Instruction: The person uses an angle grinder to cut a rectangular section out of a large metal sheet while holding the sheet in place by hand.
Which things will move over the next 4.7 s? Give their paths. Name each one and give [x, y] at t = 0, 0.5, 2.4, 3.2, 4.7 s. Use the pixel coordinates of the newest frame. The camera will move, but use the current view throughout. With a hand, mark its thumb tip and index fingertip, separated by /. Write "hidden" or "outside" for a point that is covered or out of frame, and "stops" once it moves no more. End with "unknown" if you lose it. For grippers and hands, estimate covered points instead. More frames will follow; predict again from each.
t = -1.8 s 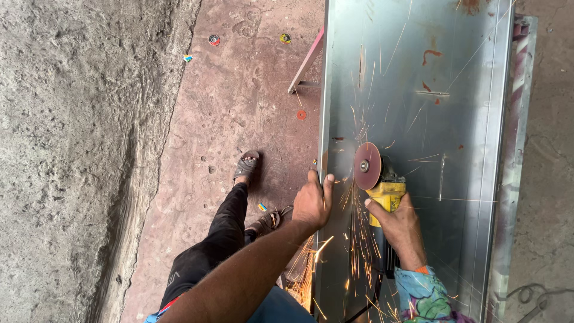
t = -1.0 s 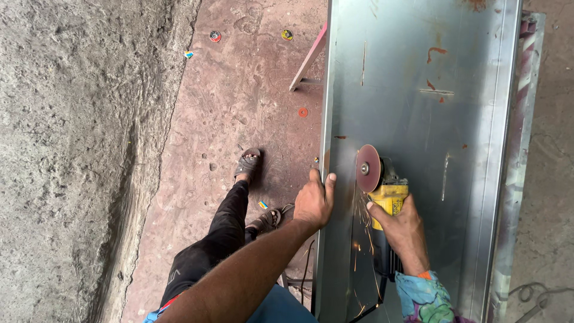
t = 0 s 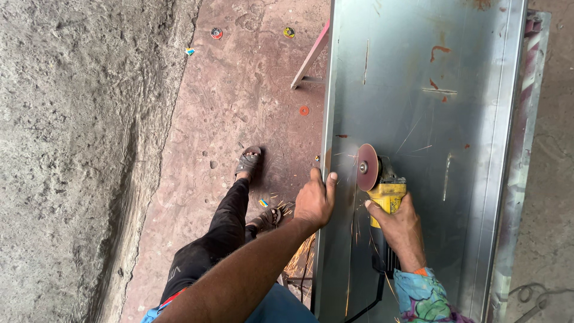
yellow and black angle grinder: [386, 202] [401, 223] [348, 171] stops
right hand: [368, 203]/[392, 193] [384, 221]/[409, 213] [353, 156]/[348, 173] [352, 152]/[347, 177] [350, 151]/[347, 174]

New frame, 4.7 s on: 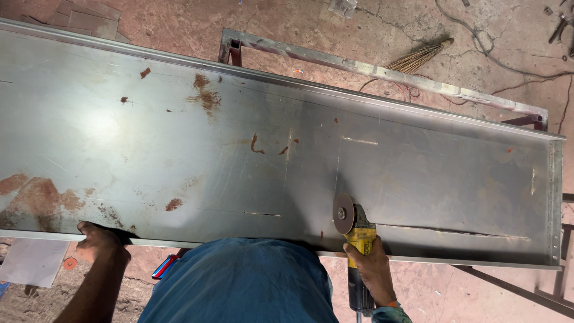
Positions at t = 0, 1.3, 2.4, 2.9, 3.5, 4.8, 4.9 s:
left hand: [121, 260]/[100, 230] [117, 215]/[91, 232] [128, 249]/[85, 228] [130, 247]/[86, 227] [133, 243]/[87, 225] [100, 221]/[99, 234] [101, 219]/[101, 230]

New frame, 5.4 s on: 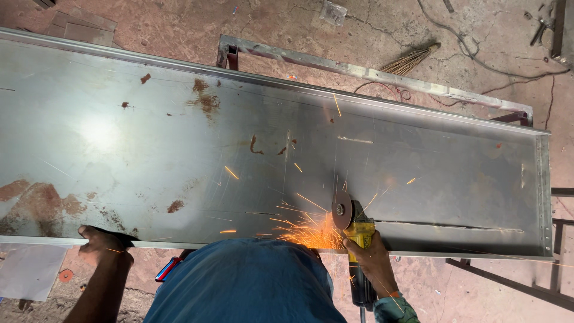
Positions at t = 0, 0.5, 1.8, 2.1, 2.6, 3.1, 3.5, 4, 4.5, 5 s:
left hand: [131, 252]/[89, 233] [131, 242]/[101, 234] [85, 227]/[98, 243] [125, 239]/[83, 235] [88, 226]/[97, 247] [126, 252]/[80, 233] [79, 229]/[95, 241] [98, 224]/[102, 243] [90, 224]/[102, 241] [90, 221]/[101, 238]

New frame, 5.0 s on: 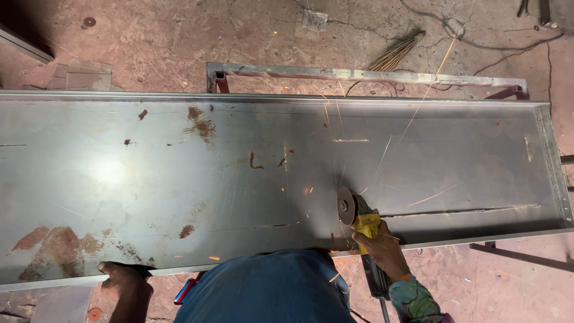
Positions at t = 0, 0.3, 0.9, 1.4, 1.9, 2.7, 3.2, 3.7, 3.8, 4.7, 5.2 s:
yellow and black angle grinder: [367, 231] [368, 227] [365, 224] [365, 224] [365, 215] [366, 210] [364, 208] [365, 204] [365, 202] [395, 224] outside
left hand: [109, 258]/[121, 272] [104, 262]/[120, 271] [99, 267]/[117, 272] [98, 268]/[117, 277] [96, 269]/[117, 277] [98, 269]/[117, 277] [94, 270]/[111, 281] [95, 269]/[114, 282] [96, 267]/[116, 279] [91, 266]/[114, 271] [139, 248]/[144, 268]
right hand: [354, 235]/[370, 227] [355, 231]/[370, 225] [354, 229]/[368, 219] [354, 228]/[368, 221] [355, 221]/[371, 214] [354, 216]/[371, 210] [353, 213]/[370, 207] [353, 209]/[367, 203] [353, 206]/[363, 199] [387, 222]/[395, 212] outside

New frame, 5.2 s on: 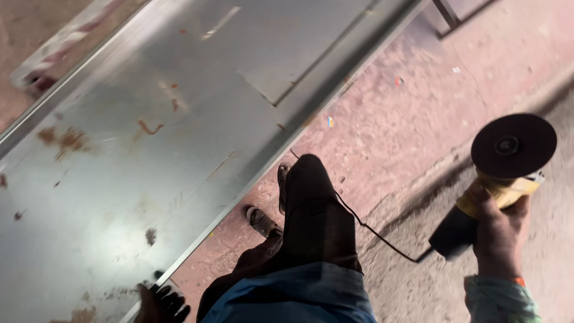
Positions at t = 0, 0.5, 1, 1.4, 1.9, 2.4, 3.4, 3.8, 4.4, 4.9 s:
yellow and black angle grinder: [489, 196] [473, 311] [466, 309] [443, 247] [426, 261] [422, 273] [427, 211] [371, 135] [290, 68] [279, 71]
left hand: [145, 279]/[172, 287] [364, 320]/[387, 292] [355, 247]/[356, 222] [350, 284]/[349, 270] [360, 248]/[361, 229] [362, 255]/[362, 243] [180, 262]/[171, 259] [161, 288]/[146, 294] [169, 295]/[140, 311] [175, 304]/[135, 318]
right hand: [478, 187]/[496, 176] [473, 303]/[481, 295] [468, 303]/[469, 295] [444, 241]/[444, 235] [428, 255]/[428, 251] [423, 266]/[422, 264] [422, 206]/[424, 193] [360, 137]/[366, 120] [276, 81]/[286, 69] [267, 85]/[283, 72]

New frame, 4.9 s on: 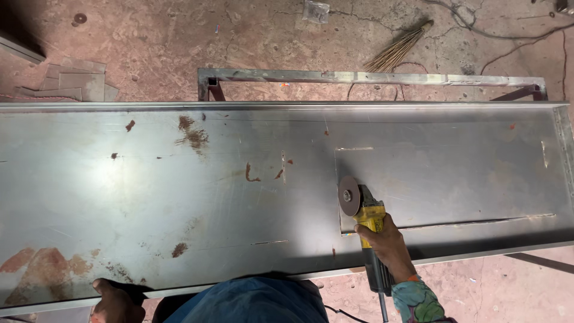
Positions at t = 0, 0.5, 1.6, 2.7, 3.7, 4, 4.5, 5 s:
yellow and black angle grinder: [370, 223] [368, 220] [367, 211] [364, 206] [366, 204] [366, 199] [366, 196] [365, 194]
left hand: [133, 302]/[96, 286] [124, 291]/[103, 300] [94, 284]/[118, 299] [110, 281]/[119, 299] [125, 291]/[100, 297] [134, 305]/[94, 289] [134, 304]/[95, 288] [130, 293]/[97, 290]
right hand: [356, 227]/[371, 222] [353, 224]/[367, 217] [354, 216]/[365, 211] [353, 212]/[370, 208] [353, 208]/[370, 202] [352, 205]/[370, 200] [352, 202]/[370, 197] [352, 200]/[370, 197]

